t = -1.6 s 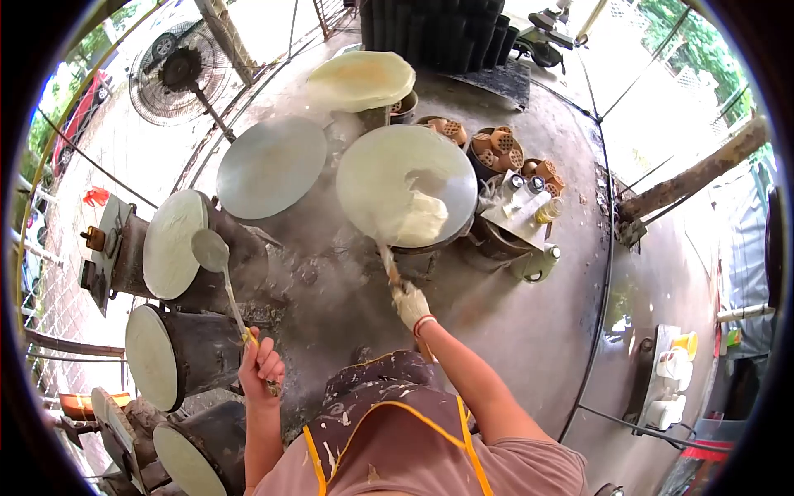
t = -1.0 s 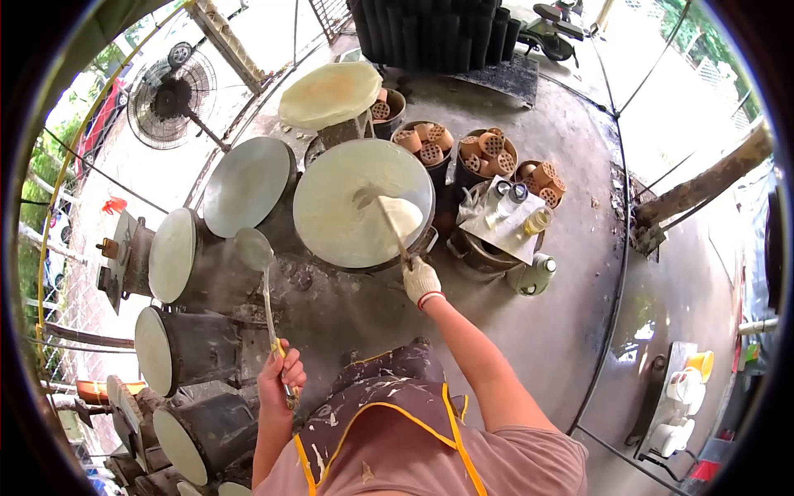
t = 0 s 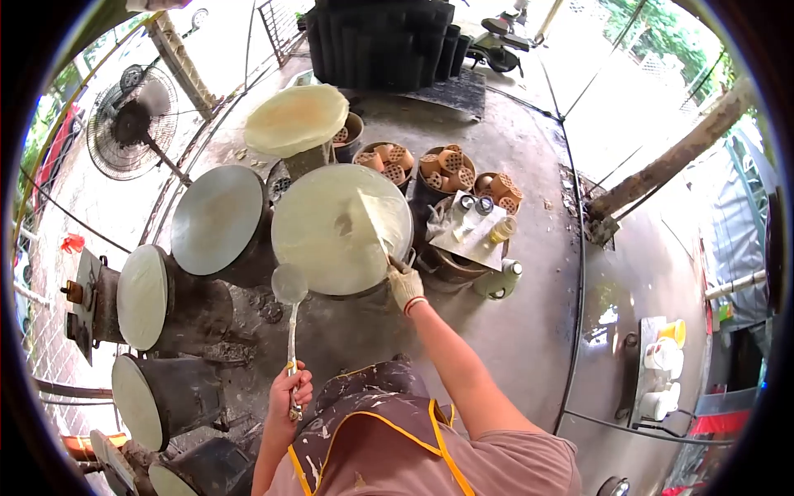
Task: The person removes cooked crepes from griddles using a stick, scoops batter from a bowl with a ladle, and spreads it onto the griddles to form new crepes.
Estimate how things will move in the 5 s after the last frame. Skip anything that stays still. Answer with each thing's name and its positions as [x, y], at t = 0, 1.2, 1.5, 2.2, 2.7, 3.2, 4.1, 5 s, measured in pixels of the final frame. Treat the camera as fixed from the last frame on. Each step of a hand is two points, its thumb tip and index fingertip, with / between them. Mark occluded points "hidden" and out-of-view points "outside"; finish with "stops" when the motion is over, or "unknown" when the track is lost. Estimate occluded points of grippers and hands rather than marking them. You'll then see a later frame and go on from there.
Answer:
long-handled metal ladle: [293, 335] [332, 283] [303, 286] [193, 195] [197, 195] [174, 199] [149, 236] [119, 258]
long flat spreading stick with wooden handle: [386, 252] [368, 296] [403, 276] [267, 231] [230, 218] [226, 213] [196, 213] [201, 212]
left hand: [297, 371]/[300, 365] [349, 313]/[344, 315] [316, 333]/[319, 327] [197, 236]/[199, 231] [188, 222]/[189, 216] [165, 228]/[167, 215] [139, 266]/[140, 249] [128, 276]/[131, 272]
right hand: [393, 266]/[392, 260] [379, 304]/[374, 300] [398, 282]/[394, 274] [268, 241]/[272, 233] [228, 226]/[236, 222] [218, 217]/[225, 218] [198, 214]/[202, 214] [206, 209]/[208, 214]

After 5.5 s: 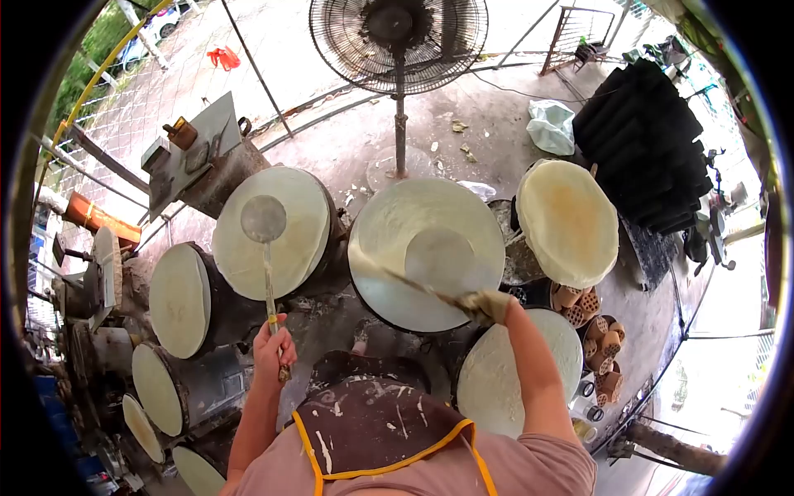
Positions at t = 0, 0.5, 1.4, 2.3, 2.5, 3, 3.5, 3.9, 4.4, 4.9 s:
long-handled metal ladle: [269, 283] [275, 317] [202, 329] [262, 374] [302, 387] [338, 382] [296, 347] [304, 349] [323, 353] [330, 365]
long flat spreading stick with wooden handle: [440, 295] [460, 292] [321, 335] [413, 361] [412, 370] [450, 358] [457, 341] [421, 357] [446, 322] [475, 286]
left hand: [282, 330]/[285, 317] [288, 363]/[291, 351] [198, 367]/[205, 360] [255, 410]/[263, 407] [291, 429]/[299, 424] [320, 428]/[327, 421] [281, 395]/[288, 388] [289, 391]/[294, 384] [308, 391]/[312, 383] [320, 399]/[323, 392]
right hand: [462, 296]/[462, 302] [469, 290]/[465, 296] [315, 336]/[321, 335] [401, 372]/[401, 371] [418, 385]/[422, 383] [443, 374]/[450, 369] [442, 340]/[452, 330] [419, 369]/[427, 359] [445, 330]/[450, 322] [463, 307]/[466, 298]

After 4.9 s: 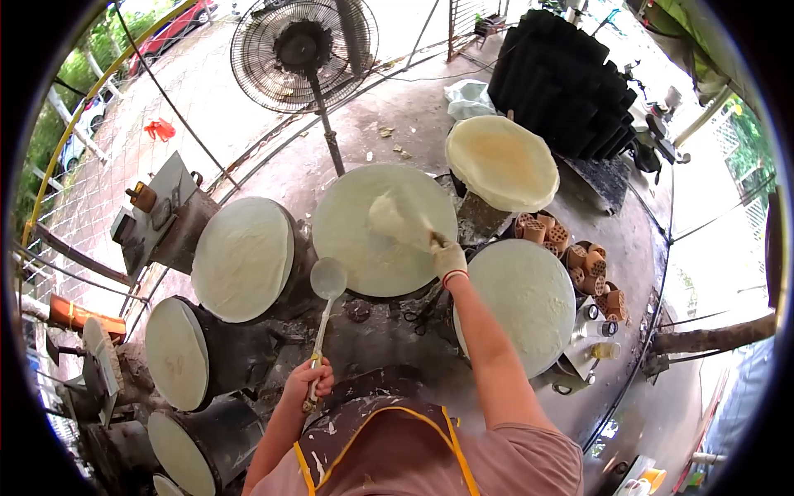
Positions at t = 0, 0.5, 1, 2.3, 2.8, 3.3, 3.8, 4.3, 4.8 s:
long-handled metal ladle: [321, 330] [322, 307] [323, 298] [154, 452] [146, 403] [149, 364] [169, 358] [229, 313] [221, 345]
long flat spreading stick with wooden handle: [432, 232] [416, 277] [432, 304] [152, 313] [240, 239] [262, 242] [348, 170] [461, 131] [445, 177]
large round thin crepe: [176, 353] [176, 353] [176, 353] [165, 360] [218, 269] [241, 261] [312, 222] [508, 119] [500, 160]
large round thin crepe: [242, 259] [242, 259] [242, 259] [242, 259] [260, 249] [281, 238] [305, 226] [497, 122] hidden
left hand: [323, 367]/[324, 361] [331, 334]/[328, 339] [331, 338]/[332, 341] [164, 457]/[164, 455] [155, 414]/[156, 410] [155, 378]/[158, 374] [178, 371]/[180, 369] [237, 332]/[241, 328] [242, 356]/[243, 359]
right hand: [428, 253]/[429, 247] [427, 290]/[423, 283] [423, 310]/[423, 302] [154, 325]/[159, 323] [230, 252]/[238, 252] [256, 247]/[267, 245] [335, 182]/[333, 180] [475, 132]/[477, 134] [444, 180]/[448, 176]

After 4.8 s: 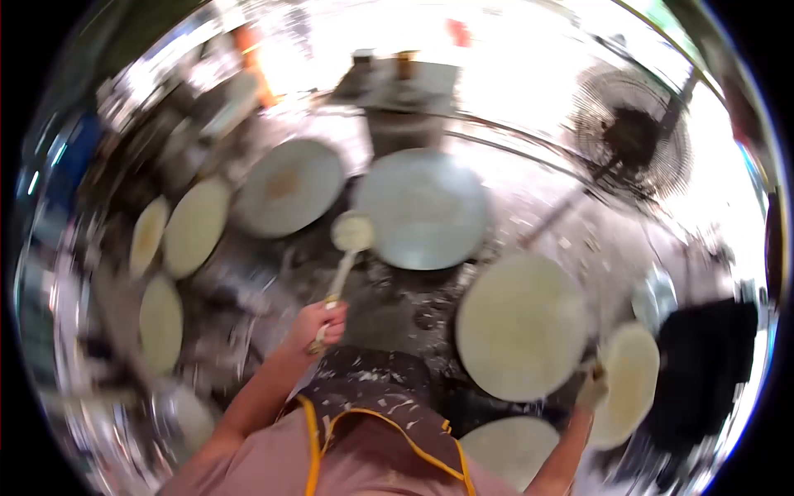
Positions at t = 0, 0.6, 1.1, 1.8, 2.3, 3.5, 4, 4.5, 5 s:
long-handled metal ladle: [339, 280] [175, 418] [214, 467] [196, 448] [140, 442] [221, 309] [403, 201] [424, 181] [400, 154]
long flat spreading stick with wooden handle: [593, 366] [197, 353] [176, 418] [174, 419] [153, 425] [323, 337] [446, 271] [437, 231] [426, 235]
left hand: [343, 309]/[340, 311] [187, 429]/[191, 431] [225, 473]/[227, 475] [198, 449]/[200, 450] [148, 447]/[150, 448] [223, 331]/[218, 334] [380, 238]/[379, 236] [395, 195]/[399, 189] [370, 173]/[374, 166]
right hand: [590, 367]/[595, 366] [212, 370]/[211, 363] [177, 428]/[180, 419] [172, 415]/[176, 415] [151, 424]/[155, 425] [338, 359]/[336, 343] [438, 278]/[444, 270] [427, 242]/[435, 244] [423, 236]/[428, 237]

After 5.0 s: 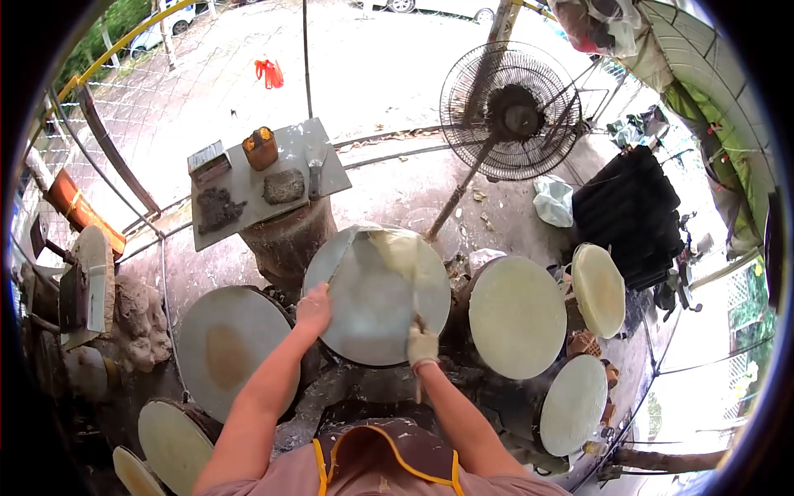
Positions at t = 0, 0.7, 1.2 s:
long-handled metal ladle: [341, 260] [311, 294] [304, 332]
long flat spreading stick with wooden handle: [416, 316] [396, 298] [397, 302]
left hand: [326, 300]/[323, 289] [281, 335]/[291, 307] [286, 379]/[288, 354]
right hand: [417, 319]/[416, 316] [401, 305]/[400, 300] [408, 305]/[403, 302]

